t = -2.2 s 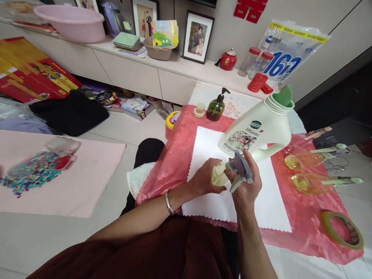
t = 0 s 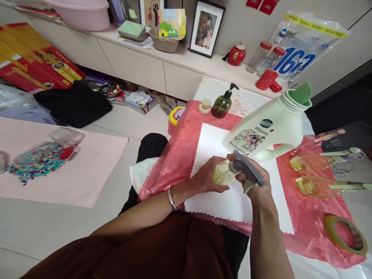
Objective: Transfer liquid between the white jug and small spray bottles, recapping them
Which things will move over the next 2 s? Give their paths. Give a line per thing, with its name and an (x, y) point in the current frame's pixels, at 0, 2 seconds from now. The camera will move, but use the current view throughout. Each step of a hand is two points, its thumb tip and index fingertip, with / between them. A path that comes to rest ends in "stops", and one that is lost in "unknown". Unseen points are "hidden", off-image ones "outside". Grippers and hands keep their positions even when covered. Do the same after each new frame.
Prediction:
grey and green trigger spray head: (246, 170) outside
right hand: (234, 172)/(233, 159) outside

